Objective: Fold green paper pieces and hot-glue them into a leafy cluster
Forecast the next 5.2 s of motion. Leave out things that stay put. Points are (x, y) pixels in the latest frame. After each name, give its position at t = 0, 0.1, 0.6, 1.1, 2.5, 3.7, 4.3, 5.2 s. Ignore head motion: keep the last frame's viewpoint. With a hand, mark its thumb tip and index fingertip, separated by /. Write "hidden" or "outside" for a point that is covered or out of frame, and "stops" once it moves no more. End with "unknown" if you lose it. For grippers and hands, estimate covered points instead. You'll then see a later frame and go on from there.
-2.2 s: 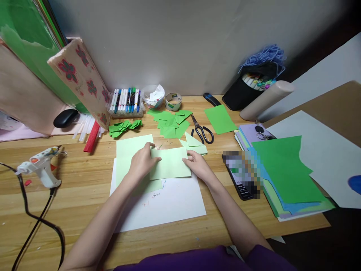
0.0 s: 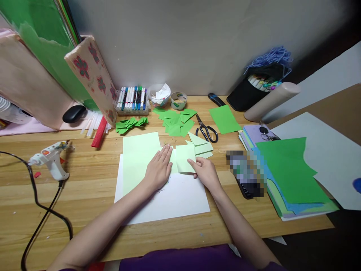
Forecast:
light green folded paper piece: (186, 159) (186, 159) (194, 161) (181, 155) (186, 163) (185, 164) (186, 168) (186, 169)
light green folded paper piece: (172, 162) (173, 162) (173, 163) (168, 148) stops
left hand: (171, 163)/(173, 149) (171, 163)/(173, 149) (170, 163)/(172, 149) (178, 148)/(180, 157) (187, 160)/(184, 163) (186, 160)/(183, 161) (191, 163)/(186, 162) (190, 167)/(186, 164)
right hand: (189, 160)/(200, 169) (189, 162)/(199, 170) (195, 165)/(197, 171) (189, 152)/(187, 146) (187, 154)/(184, 153) (188, 151)/(187, 154) stops

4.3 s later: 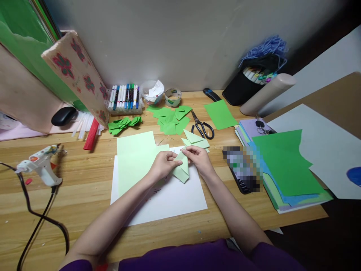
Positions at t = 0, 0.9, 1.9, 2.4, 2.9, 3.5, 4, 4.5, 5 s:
light green folded paper piece: (182, 167) (182, 168) (171, 173) (167, 161) (177, 166) (179, 162) (183, 162) (183, 162) (179, 153)
left hand: (186, 162)/(181, 161) (186, 166)/(182, 162) (177, 155)/(176, 158) (165, 142)/(162, 146) (173, 158)/(174, 160) (173, 155)/(174, 157) (167, 160)/(168, 162) (167, 152)/(167, 153) (178, 154)/(173, 161)
right hand: (183, 151)/(183, 152) (184, 149)/(185, 151) (171, 161)/(173, 162) (173, 160)/(176, 163) (178, 157)/(176, 158) (184, 152)/(182, 153) (188, 150)/(188, 153) (187, 152)/(187, 153) (184, 153)/(188, 155)

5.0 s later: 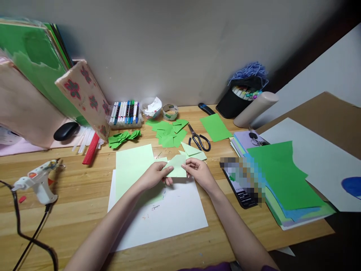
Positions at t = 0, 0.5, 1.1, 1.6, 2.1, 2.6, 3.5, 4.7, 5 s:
light green folded paper piece: (177, 166) (195, 146) stops
light green folded paper piece: (161, 161) (162, 174) (171, 171) (169, 173) (176, 181) (176, 177) (177, 181) (177, 184) (176, 185)
left hand: (176, 168)/(172, 175) (163, 172)/(159, 162) (169, 159)/(170, 166) (164, 156)/(171, 158) (177, 170)/(181, 163) (178, 171)/(170, 177) (179, 173)/(173, 180) (183, 175)/(176, 178) (181, 175)/(173, 179)
right hand: (182, 166)/(186, 168) (202, 153)/(212, 150) (181, 166)/(173, 160) (174, 174)/(164, 169) (174, 167)/(175, 169) (178, 164)/(181, 168) (182, 163)/(183, 170) (184, 164)/(184, 166) (182, 167)/(185, 175)

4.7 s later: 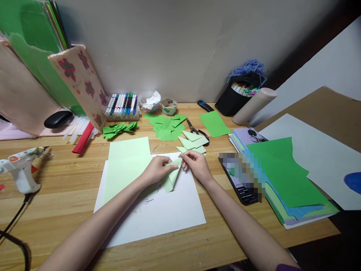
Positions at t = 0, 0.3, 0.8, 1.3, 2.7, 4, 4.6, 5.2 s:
light green folded paper piece: (173, 175) (171, 176) (171, 175) (170, 173) (177, 171) (183, 165) (184, 167) (164, 143)
left hand: (179, 166)/(172, 171) (178, 166)/(169, 171) (178, 164)/(170, 168) (175, 160)/(170, 166) (175, 163)/(175, 169) (166, 163)/(166, 168) (182, 170)/(179, 171) (164, 150)/(160, 144)
right hand: (181, 154)/(181, 158) (179, 158)/(182, 167) (177, 162)/(183, 169) (176, 162)/(179, 166) (180, 159)/(179, 161) (189, 151)/(188, 156) (187, 151)/(182, 153) (192, 140)/(194, 134)

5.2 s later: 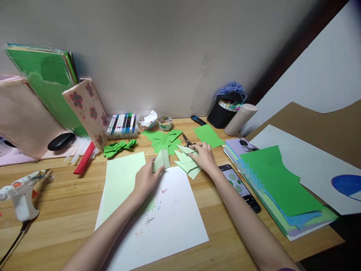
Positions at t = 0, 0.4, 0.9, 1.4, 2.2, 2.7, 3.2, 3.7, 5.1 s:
light green folded paper piece: (186, 154) (180, 170) (177, 172) (168, 162) (155, 148) (163, 156) (163, 155) (163, 155) (164, 163)
black-handled scissors: (189, 142) (189, 142) (189, 142) (189, 145) (175, 187) (175, 190) (175, 190) (175, 190) (172, 191)
left hand: (163, 166)/(159, 160) (160, 157)/(173, 164) (179, 176)/(178, 176) (169, 169)/(168, 171) (155, 158)/(155, 157) (164, 164)/(163, 161) (164, 164)/(164, 160) (164, 164)/(163, 161) (162, 163)/(158, 173)
right hand: (189, 154)/(190, 148) (186, 165)/(181, 165) (180, 172)/(179, 172) (190, 151)/(193, 150) (180, 181)/(170, 192) (177, 185)/(170, 195) (177, 185)/(169, 195) (176, 186)/(170, 195) (177, 183)/(168, 197)

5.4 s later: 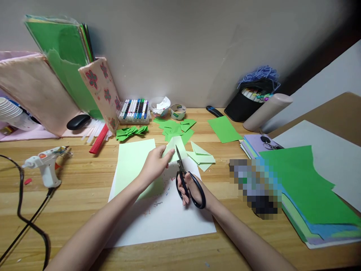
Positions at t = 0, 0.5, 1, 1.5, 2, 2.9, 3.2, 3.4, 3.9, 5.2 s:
light green folded paper piece: (176, 149) (175, 149) (177, 152) (178, 152) (178, 152) (175, 157) (176, 158) (176, 159) (174, 157) (169, 129)
black-handled scissors: (185, 178) (184, 178) (186, 179) (186, 177) (185, 177) (184, 179) (185, 179) (185, 179) (184, 178) (193, 172)
left hand: (175, 150)/(169, 160) (175, 149)/(168, 159) (175, 149)/(167, 161) (176, 149)/(169, 162) (176, 149)/(172, 161) (174, 149)/(168, 161) (177, 151)/(170, 162) (177, 151)/(171, 162) (174, 148)/(167, 160) (165, 132)/(164, 132)
right hand: (187, 172)/(178, 185) (182, 173)/(178, 183) (189, 173)/(178, 184) (184, 175)/(179, 184) (183, 176)/(180, 184) (181, 177)/(178, 185) (185, 178)/(178, 185) (182, 177)/(178, 185) (181, 176)/(180, 185) (199, 164)/(186, 178)

